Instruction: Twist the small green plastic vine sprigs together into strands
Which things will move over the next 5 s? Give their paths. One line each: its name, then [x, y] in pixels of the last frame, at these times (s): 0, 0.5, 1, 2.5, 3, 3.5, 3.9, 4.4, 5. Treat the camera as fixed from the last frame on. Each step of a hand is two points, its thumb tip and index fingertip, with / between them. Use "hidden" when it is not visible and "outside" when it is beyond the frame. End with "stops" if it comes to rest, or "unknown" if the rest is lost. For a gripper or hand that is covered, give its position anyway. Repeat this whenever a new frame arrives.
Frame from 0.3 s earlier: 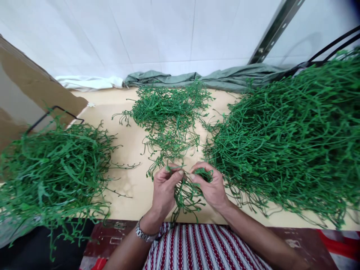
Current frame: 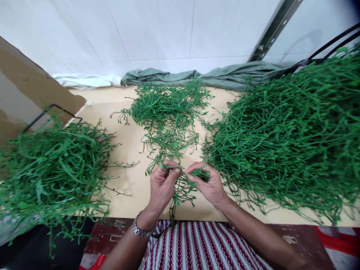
loose bunch of green plastic sprigs: [179, 186] [178, 187] [180, 192] hidden [174, 188] [173, 185] [175, 192] [174, 198] [169, 194]
left hand: [180, 169]/[178, 170] [179, 172]/[182, 177] [185, 177]/[184, 178] unknown
right hand: [188, 176]/[186, 174] [192, 178]/[192, 172] [186, 179]/[189, 181] [277, 131]/[284, 115] [269, 135]/[274, 116] [219, 178]/[209, 167] [176, 180]/[182, 181] [175, 185]/[179, 196] [197, 173]/[190, 176]

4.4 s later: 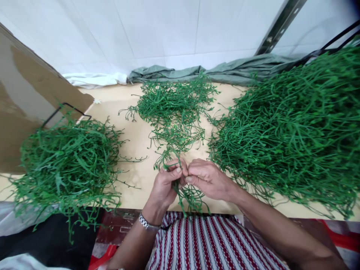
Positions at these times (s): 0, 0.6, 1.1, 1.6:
loose bunch of green plastic sprigs: [184, 188] [180, 184] [182, 186] [184, 198]
left hand: [186, 169]/[185, 175] [178, 165]/[178, 170] [182, 167]/[183, 169] [181, 167]/[179, 174]
right hand: [185, 177]/[189, 187] [207, 163]/[200, 167] [182, 179]/[180, 172] [188, 185]/[194, 193]

